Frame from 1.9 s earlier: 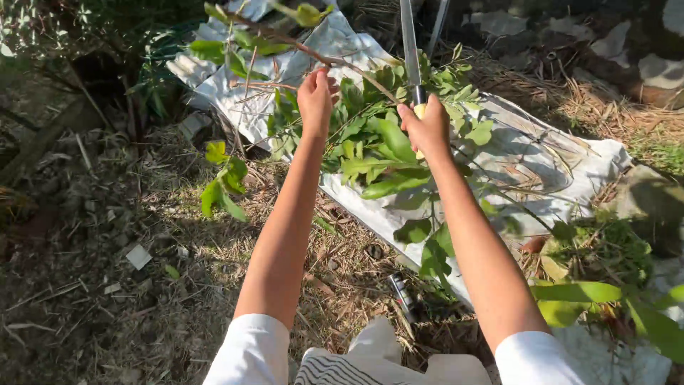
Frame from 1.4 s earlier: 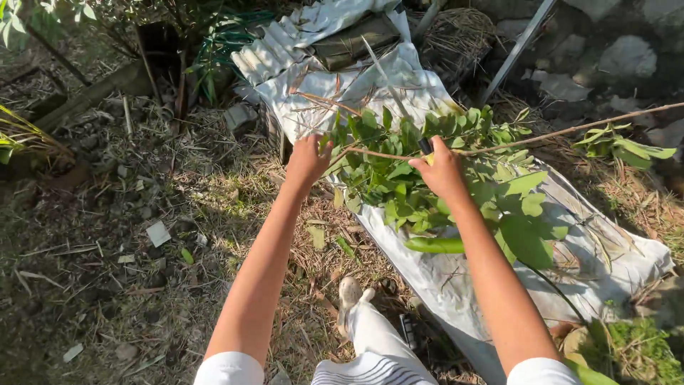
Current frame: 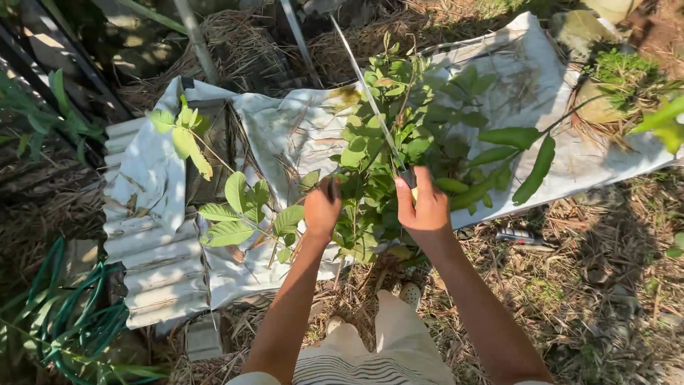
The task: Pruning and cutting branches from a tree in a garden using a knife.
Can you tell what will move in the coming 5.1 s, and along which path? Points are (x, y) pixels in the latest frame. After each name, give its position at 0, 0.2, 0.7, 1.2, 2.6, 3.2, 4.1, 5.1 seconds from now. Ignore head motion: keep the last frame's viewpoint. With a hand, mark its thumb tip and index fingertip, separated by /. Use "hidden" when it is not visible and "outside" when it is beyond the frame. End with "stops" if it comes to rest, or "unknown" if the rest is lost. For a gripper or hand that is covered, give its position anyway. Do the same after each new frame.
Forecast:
large kitchen knife with pale handle: (383, 126) (375, 203) (392, 133) (370, 170) (387, 180) (386, 201) (415, 197) (465, 219)
thin forked branch with sparse leaves: (280, 214) (288, 212) (291, 203) (288, 213) (291, 193) (285, 207) (296, 208) hidden
left hand: (338, 183)/(331, 190) (349, 197)/(343, 199) (345, 187)/(339, 193) (340, 188)/(336, 195) (361, 204)/(356, 204) (357, 219)/(353, 217) (371, 201)/(365, 197) (418, 213)/(427, 208)
right hand: (393, 183)/(403, 179) (374, 223)/(388, 211) (394, 188)/(406, 186) (377, 203)/(387, 206) (386, 209)/(398, 210) (388, 220)/(406, 211) (416, 227)/(424, 217) (455, 243)/(451, 249)

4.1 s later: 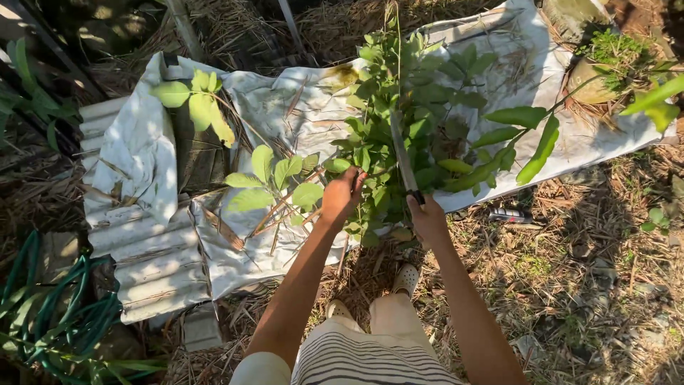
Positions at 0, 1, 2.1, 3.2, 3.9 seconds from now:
large kitchen knife with pale handle: (405, 169) (456, 186) (595, 42) outside outside
left hand: (363, 176)/(356, 173) (407, 186)/(415, 180) (504, 16)/outside (456, 89)/(459, 77) outside
right hand: (409, 198)/(415, 189) (448, 210)/(444, 217) (536, 87)/(532, 95) outside (633, 64)/(647, 89)

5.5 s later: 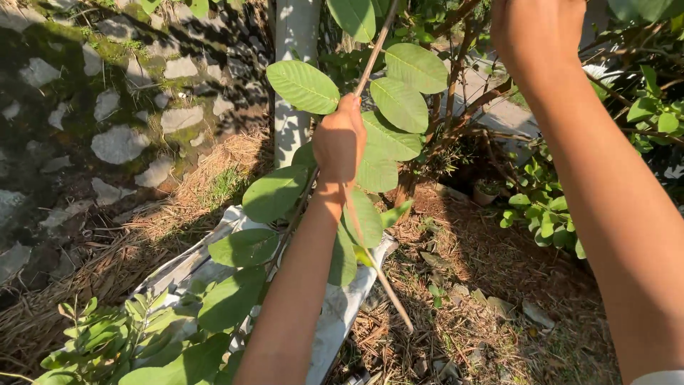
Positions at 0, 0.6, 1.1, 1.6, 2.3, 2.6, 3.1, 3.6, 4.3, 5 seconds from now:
long branch with paired broad leaves: (315, 182) (315, 169) (314, 161) (323, 159) (338, 143) (342, 145) (355, 141) (358, 132) (357, 138) (354, 144)
left hand: (357, 102)/(354, 100) (365, 102)/(361, 102) (371, 85)/(367, 84) (380, 88)/(376, 86) (374, 87)/(372, 83) (375, 92)/(373, 86) (376, 109)/(375, 105) (376, 99)/(374, 93) (383, 89)/(384, 87) (388, 81)/(389, 80)

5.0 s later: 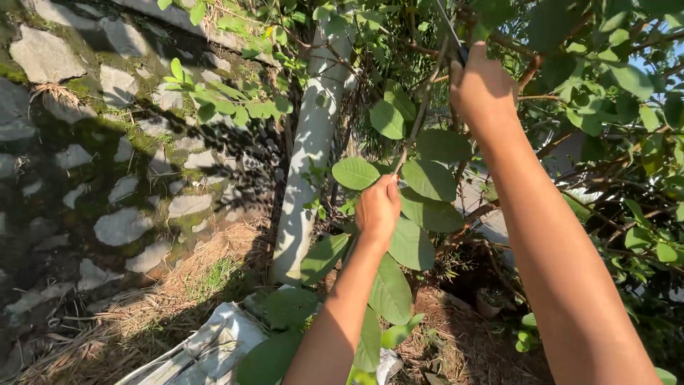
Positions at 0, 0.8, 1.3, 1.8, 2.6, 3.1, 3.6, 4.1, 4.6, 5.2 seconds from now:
large kitchen knife with pale handle: (455, 38) (448, 22) (449, 40) (449, 83) (448, 146) (431, 302) (276, 335) (176, 358) outside outside
long branch with paired broad leaves: (358, 241) (363, 239) (368, 243) (362, 247) (338, 270) (300, 290) outside outside outside hidden
left hand: (392, 181)/(393, 179) (392, 178)/(394, 183) (398, 180)/(400, 186) (391, 182)/(395, 187) (372, 225)/(369, 232) (381, 211)/(378, 207) (259, 238)/(255, 238) (314, 353)/(310, 350) outside unknown
right hand: (456, 64)/(475, 58) (445, 43)/(466, 36) (459, 67)/(475, 64) unknown

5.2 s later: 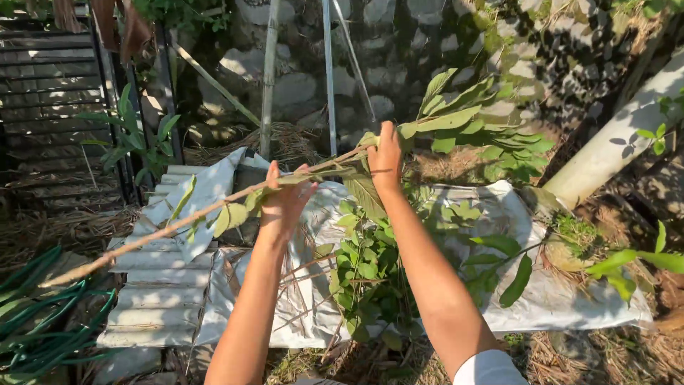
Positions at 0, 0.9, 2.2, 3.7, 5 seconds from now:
large kitchen knife with pale handle: (366, 102) (331, 231) (480, 175) (467, 189) (428, 318)
long branch with paired broad leaves: (315, 171) (275, 253) (299, 203) (311, 199) (375, 254)
left hand: (270, 172)/(289, 165) (263, 222)/(278, 227) (292, 176)/(298, 201) (318, 176)/(316, 201) (395, 245)/(384, 239)
right hand: (373, 143)/(387, 124) (335, 238)/(345, 224) (455, 214)/(460, 214) (431, 234)/(437, 236) (424, 329)/(418, 337)

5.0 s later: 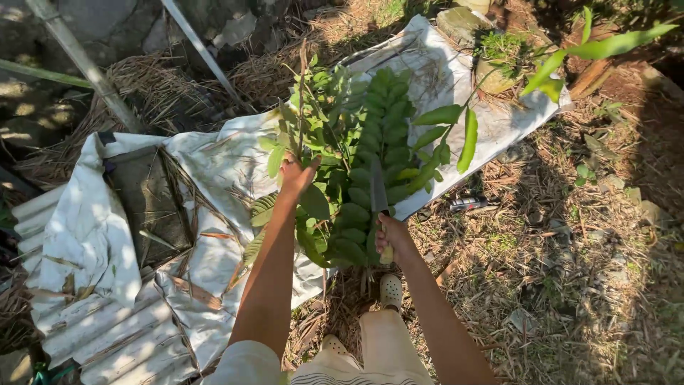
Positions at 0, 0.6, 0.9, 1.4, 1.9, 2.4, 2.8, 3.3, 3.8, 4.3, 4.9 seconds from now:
large kitchen knife with pale handle: (379, 203) (494, 235) (556, 272) (641, 299) outside outside outside outside outside outside outside
long branch with paired broad leaves: (301, 171) (334, 175) (334, 175) (334, 175) (334, 175) hidden hidden hidden hidden hidden hidden
left hand: (315, 158)/(301, 157) (440, 220)/(446, 215) (504, 254)/(507, 245) (570, 260)/(573, 267) (631, 244)/(633, 249) (646, 205)/(645, 208) (659, 176)/(659, 184) outside outside (673, 166)/(667, 172) (667, 169)/(668, 176)
right hand: (381, 214)/(379, 224) (484, 247)/(480, 248) (542, 282)/(538, 287) (624, 304)/(617, 312) (672, 293)/(666, 300) outside outside outside outside outside outside

